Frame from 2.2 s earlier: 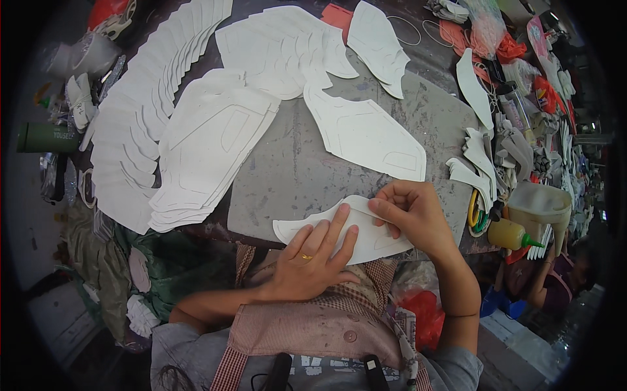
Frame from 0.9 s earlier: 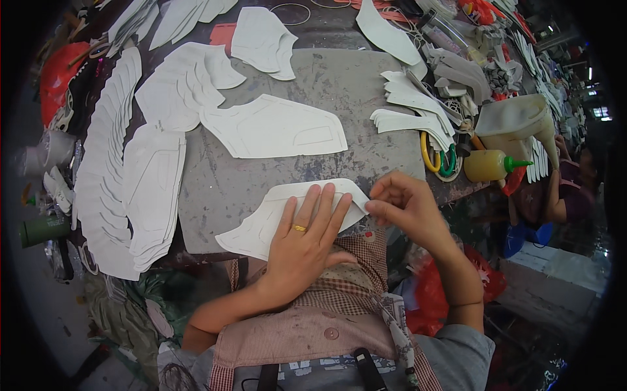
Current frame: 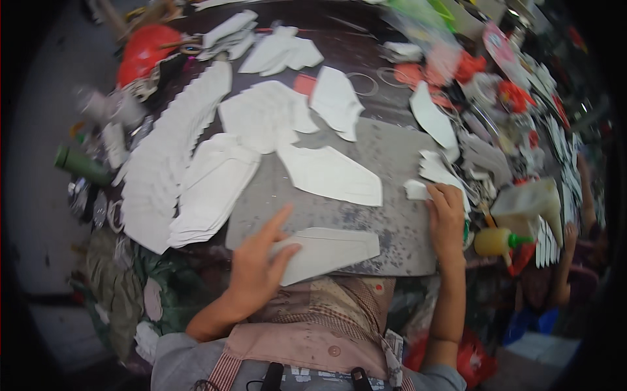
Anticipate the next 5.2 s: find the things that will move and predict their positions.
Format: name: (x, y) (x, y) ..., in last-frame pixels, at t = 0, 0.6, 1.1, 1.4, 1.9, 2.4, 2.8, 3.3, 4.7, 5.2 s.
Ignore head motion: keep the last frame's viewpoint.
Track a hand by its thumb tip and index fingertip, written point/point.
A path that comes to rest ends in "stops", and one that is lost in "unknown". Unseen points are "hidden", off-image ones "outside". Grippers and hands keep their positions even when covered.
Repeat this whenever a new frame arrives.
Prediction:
white shoe panel: (313, 252) (217, 184) (217, 184) (217, 184) (217, 184) (217, 184) (217, 184) (217, 184) (217, 184) hidden
white shoe panel: (329, 174) (329, 174) (333, 177) (340, 190) (322, 250) (315, 254) (316, 254) (319, 249) (318, 249) (216, 180)
narrow white trim strip: hidden hidden (425, 256) (425, 244) (340, 228) (325, 229) (327, 230) (352, 229) (339, 227) hidden
left hand: (284, 247)/(274, 204) (401, 214)/(428, 193) (329, 211)/(341, 181) (331, 209)/(342, 196) (327, 287)/(325, 252) (327, 287)/(328, 251) (328, 291)/(330, 254) (322, 304)/(324, 243) (306, 259)/(298, 217) (298, 177)/(322, 135)
right hand: (431, 202)/(432, 186) (433, 216)/(432, 208) (426, 237)/(424, 231) (431, 225)/(430, 219) (345, 226)/(348, 230) (324, 227)/(330, 234) (326, 227)/(332, 232) (366, 228)/(378, 238) (377, 258)/(381, 244) outside

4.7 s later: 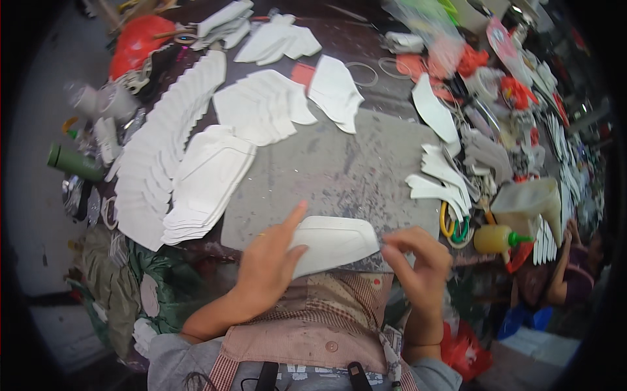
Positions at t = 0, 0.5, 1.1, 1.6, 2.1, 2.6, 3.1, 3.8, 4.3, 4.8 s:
white shoe panel: (318, 244) (213, 174) stops
white shoe panel: (434, 109) (434, 109) (426, 112) (333, 176) (344, 173) (320, 239) (319, 242) (319, 244) (319, 244) (324, 240)
narrow white trim strip: hidden hidden hidden (419, 186) (417, 207) (432, 230) (333, 220) (335, 221) (335, 220) (359, 223)
left hand: (305, 255)/(298, 212) (299, 171)/(326, 127) (420, 96)/(438, 82) (315, 180)/(326, 140) (331, 199)/(341, 175) (322, 279)/(329, 261) (331, 280)/(320, 242) (339, 285)/(326, 246) (338, 281)/(325, 245) (339, 285)/(317, 239)
right hand: (380, 256)/(385, 242) outside (450, 261)/(461, 240) (430, 201)/(427, 190) (426, 212)/(428, 208) (438, 213)/(438, 207) (330, 215)/(335, 220) (331, 214)/(338, 221) (330, 214)/(337, 220) (376, 222)/(381, 224)

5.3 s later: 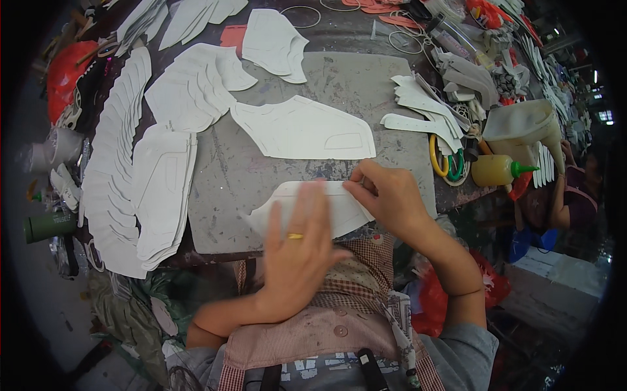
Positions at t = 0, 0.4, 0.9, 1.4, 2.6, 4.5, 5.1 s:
white shoe panel: (309, 211) (314, 214) (311, 209) (165, 187) stops
white shoe panel: (304, 129) (304, 129) (304, 129) (304, 129) (302, 219) (298, 218) (296, 217)
narrow white trim strip: (335, 187) (332, 188) (332, 187) (168, 153) hidden hidden hidden
narrow white trim strip: hidden hidden hidden (395, 121) (308, 191) (326, 188) (328, 186)
left hand: (342, 258)/(330, 200) (354, 258)/(357, 200) (306, 224)/(301, 168) (147, 226)/(116, 206) (315, 252)/(304, 220) (362, 258)/(345, 197) (363, 253)/(358, 197)
right hand: (350, 188)/(359, 180) (374, 214)/(378, 213) (361, 215)/(365, 210) (406, 133)/(408, 125) (302, 189)/(307, 190) (352, 184)/(367, 193) (372, 209)/(385, 204)

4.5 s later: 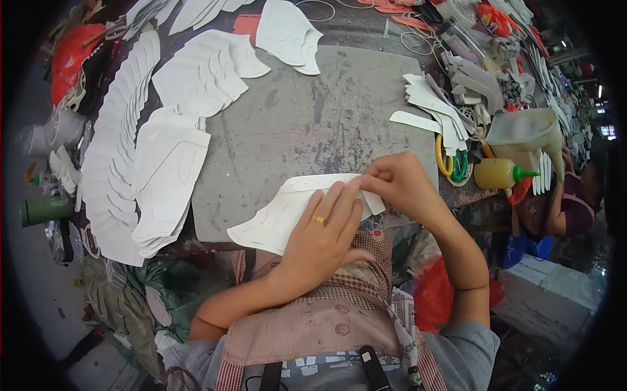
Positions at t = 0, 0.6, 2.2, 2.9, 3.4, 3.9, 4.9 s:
stack of white shoe panels: (169, 181) (169, 181) (218, 197) (354, 37) (395, 27) stops
fanned bunch of white shoe panels: (204, 11) (204, 11) (204, 11) (204, 11) (204, 11) (207, 19) (329, 84)
left hand: (365, 252)/(353, 190) (366, 248)/(365, 191) (194, 254)/(147, 211) (349, 48)/outside (386, 14)/outside (205, 2)/outside (275, 86)/(262, 67)
right hand: (360, 177)/(374, 187) (377, 204)/(391, 200) (289, 240)/(316, 105) (402, 177)/(405, 153) (402, 178)/(401, 164) (398, 176)/(395, 163) (397, 173)/(395, 160)

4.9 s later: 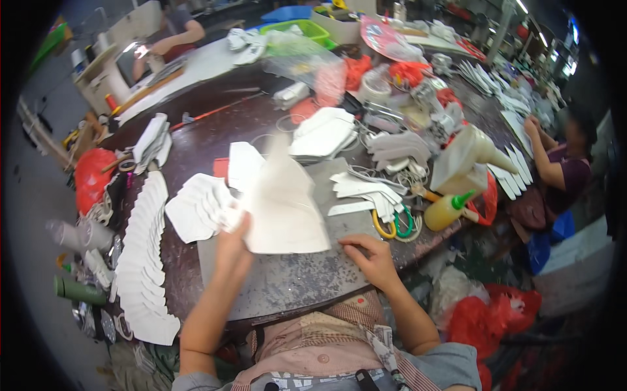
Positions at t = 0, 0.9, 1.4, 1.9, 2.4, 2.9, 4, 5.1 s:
white shoe panel: hidden (285, 232) (281, 218) (278, 210) (273, 210) (267, 207) (292, 289) (300, 292)
narrow white trim strip: (351, 207) (351, 207) (348, 215) (290, 250) (275, 258) (324, 252) (355, 245) (298, 269)
left hand: (247, 213)/(238, 201) (252, 227)/(232, 203) (273, 225)/(272, 222) (261, 219)/(262, 216) (257, 217)/(258, 219) (251, 215)/(254, 216) (301, 310)/(300, 295) (311, 316)/(283, 288)
right hand: (348, 250)/(344, 241) (355, 243)/(352, 235) (353, 216)/(350, 207) (303, 255)/(298, 247) (291, 264)/(292, 257) (288, 264)/(285, 252) (347, 238)/(350, 239) (284, 266)/(290, 267)

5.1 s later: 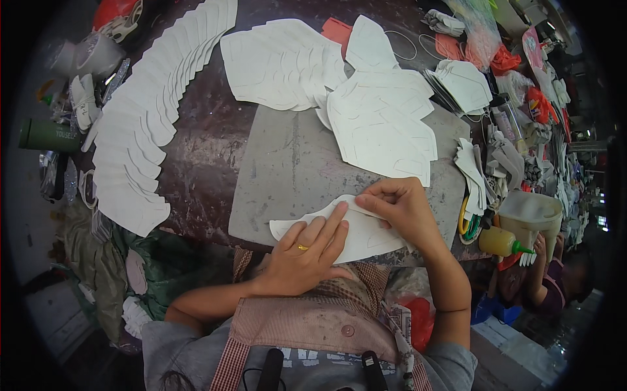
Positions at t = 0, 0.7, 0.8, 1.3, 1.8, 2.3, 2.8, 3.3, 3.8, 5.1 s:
white shoe panel: (341, 230) (338, 223) (337, 223) (330, 224) (328, 222) (340, 223) (217, 157) (217, 162) stops
white shoe panel: (380, 152) (380, 152) (380, 152) (380, 152) (380, 152) (380, 152) (380, 152) (380, 152) (380, 152) (345, 233)
narrow white trim strip: (364, 207) (373, 204) (371, 204) (369, 204) (366, 200) (361, 200) (242, 137) stops
narrow white trim strip: hidden hidden hidden hidden hidden hidden hidden (478, 159) (475, 284) (370, 214)
left hand: (352, 272)/(340, 224) (349, 282)/(343, 220) (353, 277)/(347, 215) (378, 279)/(393, 224) (378, 272)/(400, 225) (333, 228)/(328, 199) (207, 164)/(187, 120) (448, 183)/(474, 171) (440, 190)/(464, 178) (340, 260)/(344, 237)
right hand: (360, 200)/(360, 203) (395, 205)/(399, 209) (394, 206)/(398, 208) (409, 236)/(412, 231) (408, 236)/(417, 230) (394, 224)/(393, 221) (465, 176)/(471, 167) (464, 182)/(468, 176) (499, 268)/(499, 258) (370, 210)/(370, 214)

